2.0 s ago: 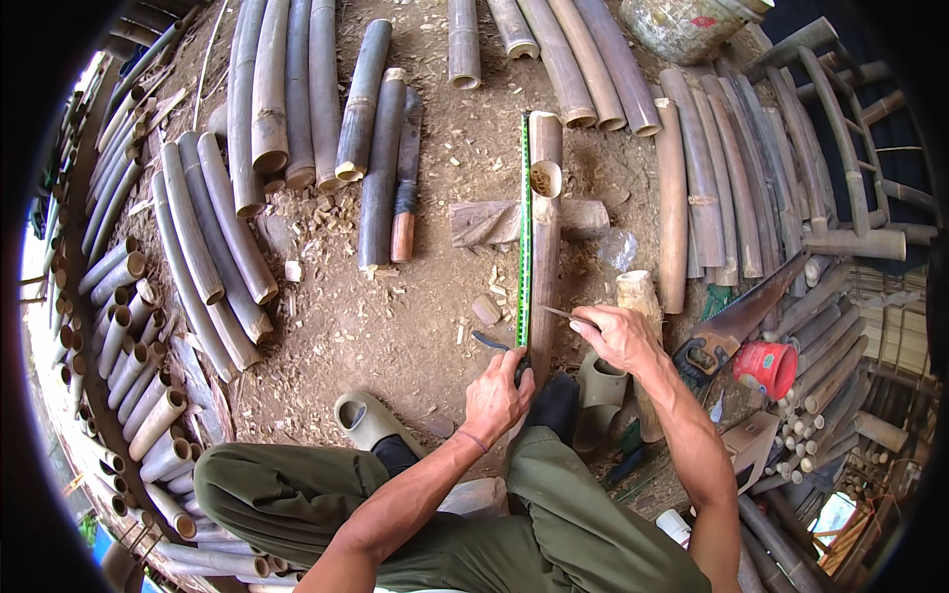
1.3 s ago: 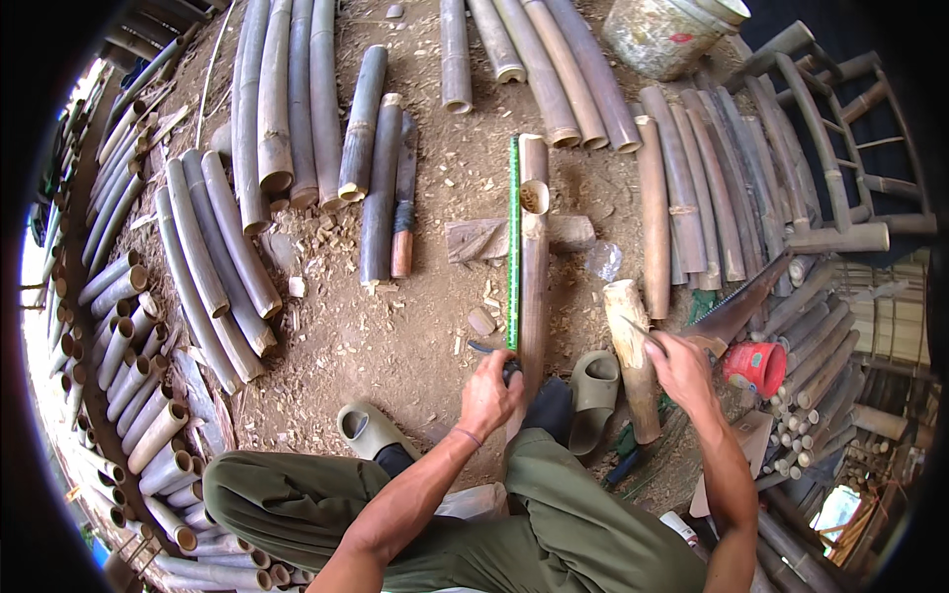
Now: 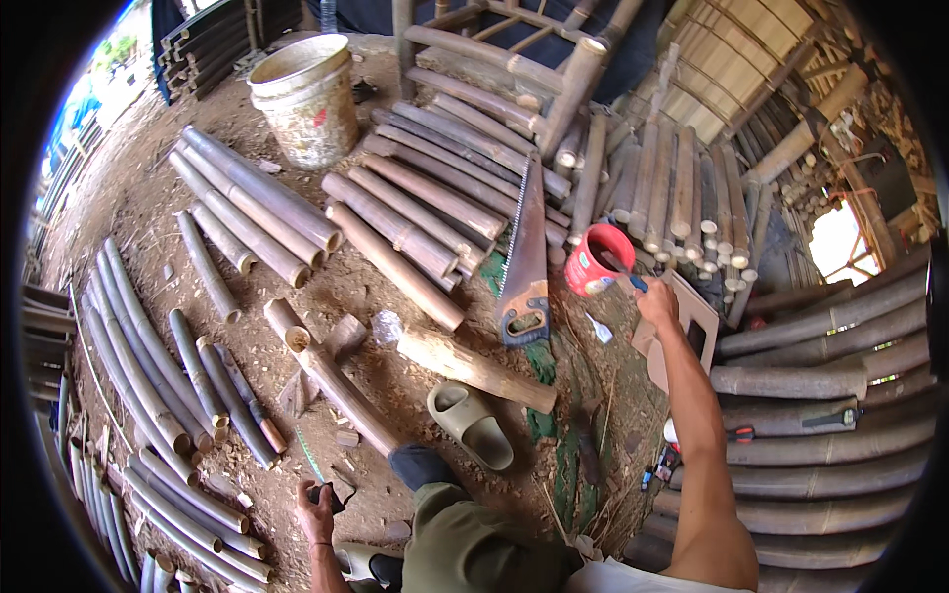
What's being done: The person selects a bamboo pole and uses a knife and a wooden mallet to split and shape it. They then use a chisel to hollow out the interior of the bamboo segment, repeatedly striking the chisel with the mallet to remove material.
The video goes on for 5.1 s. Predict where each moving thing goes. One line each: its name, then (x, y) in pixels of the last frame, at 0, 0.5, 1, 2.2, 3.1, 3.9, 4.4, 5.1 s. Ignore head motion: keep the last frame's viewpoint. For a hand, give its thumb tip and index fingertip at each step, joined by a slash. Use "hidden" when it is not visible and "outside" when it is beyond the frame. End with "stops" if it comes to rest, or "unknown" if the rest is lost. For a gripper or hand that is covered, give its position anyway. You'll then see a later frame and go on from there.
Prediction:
tape measure with green blade: (317, 497) (291, 525) stops
blue-handled chisel: (633, 279) (634, 272) (320, 380) (305, 383) (315, 365) (410, 457) (413, 448) (413, 445)
wooden log mallet: (474, 369) (474, 369) (468, 361) (427, 268) (294, 328) (513, 432) stops
left hand: (328, 489)/(313, 483) (297, 519)/(277, 505) (337, 391)/(330, 378) (316, 362)/(326, 380) (332, 351)/(335, 364) (427, 458)/(411, 459) (430, 457)/(419, 451) (428, 458)/(419, 446)
right hand: (635, 293)/(643, 282) (625, 281)/(634, 274) (459, 386)/(465, 330) (403, 389)/(394, 327) (334, 348)/(292, 266) (513, 484)/(525, 453) stops

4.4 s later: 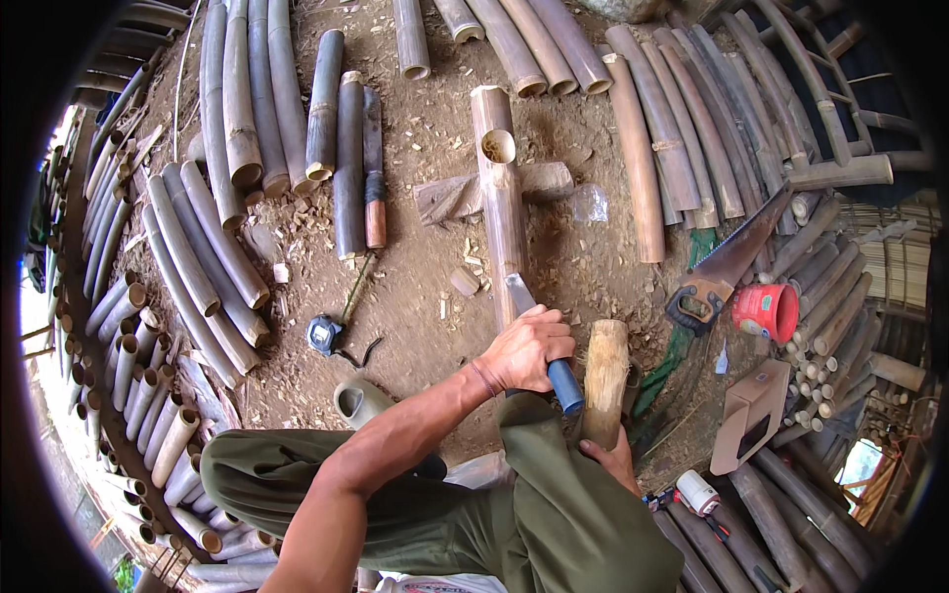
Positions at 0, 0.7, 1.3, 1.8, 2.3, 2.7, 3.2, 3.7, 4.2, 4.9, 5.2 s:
blue-handled chisel: (549, 353) (552, 349) (555, 344) (560, 328) (552, 311) (554, 314) (468, 198) (476, 202) (477, 219) (477, 209) (537, 225)
wooden log mallet: (603, 388) (606, 387) (660, 372) (754, 494) (628, 354) (626, 344) (726, 322) (715, 315) (745, 248) (498, 139) (633, 266)
left hand: (558, 374)/(556, 362) (556, 374)/(559, 356) (564, 363)/(561, 352) (568, 351)/(573, 331) (570, 338)/(574, 320) (571, 324)/(564, 310) (506, 190)/(493, 216) (513, 194)/(503, 223) (515, 212)/(503, 241) (516, 207)/(505, 231) (551, 217)/(541, 238)
right hand: (583, 443)/(604, 417) (582, 442)/(605, 417) (608, 454)/(642, 417) (618, 505)/(671, 443) (599, 463)/(647, 410) (592, 441)/(637, 392) (661, 420)/(674, 362) (665, 408)/(662, 359) (694, 374)/(701, 304) (607, 238)/(599, 125) (634, 345)/(676, 266)

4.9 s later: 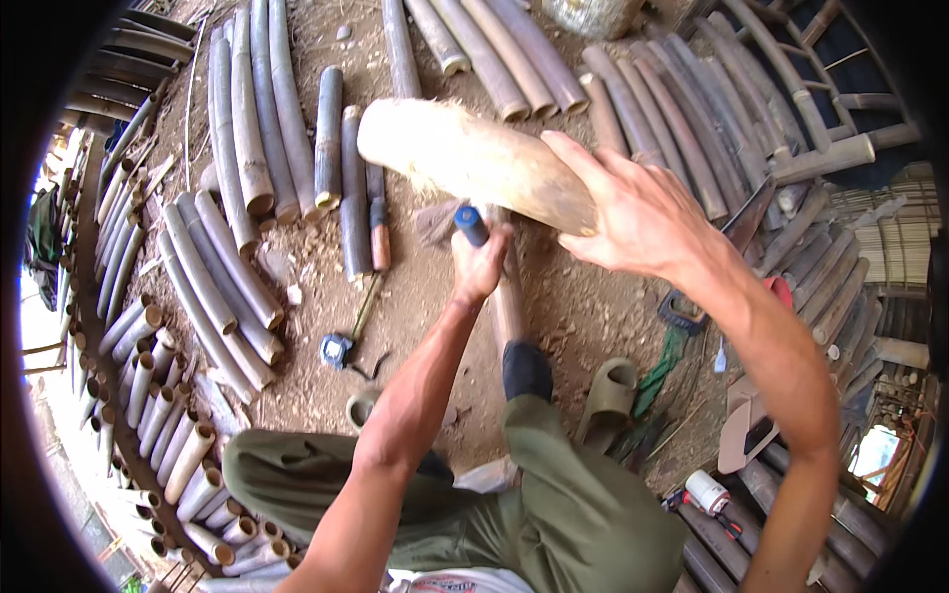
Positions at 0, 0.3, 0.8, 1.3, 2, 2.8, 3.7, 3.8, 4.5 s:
blue-handled chisel: (473, 230) (526, 241) (384, 211) (480, 303) (463, 266) (551, 343) (558, 302) (562, 301) (463, 236)
wooden log mallet: (489, 166) (622, 270) (619, 350) (635, 355) (641, 349) (674, 354) (687, 305) (719, 329) (716, 233)
bamboo pole with round hole: (506, 282) (506, 282) (506, 282) (496, 271) (502, 246) stops
left hand: (508, 226)/(498, 248) (539, 233)/(531, 253) (426, 202)/(419, 218) (512, 307)/(472, 298) (484, 267)/(462, 280) (581, 356)/(560, 352) (570, 311)/(560, 298) (572, 311)/(562, 299) (497, 228)/(489, 248)
right hand: (584, 247)/(570, 148) (618, 344)/(655, 269) (624, 409)/(656, 364) (623, 411)/(663, 376) (637, 398)/(669, 366) (647, 424)/(672, 387) (606, 424)/(638, 355) (607, 431)/(632, 361) (666, 362)/(691, 289)

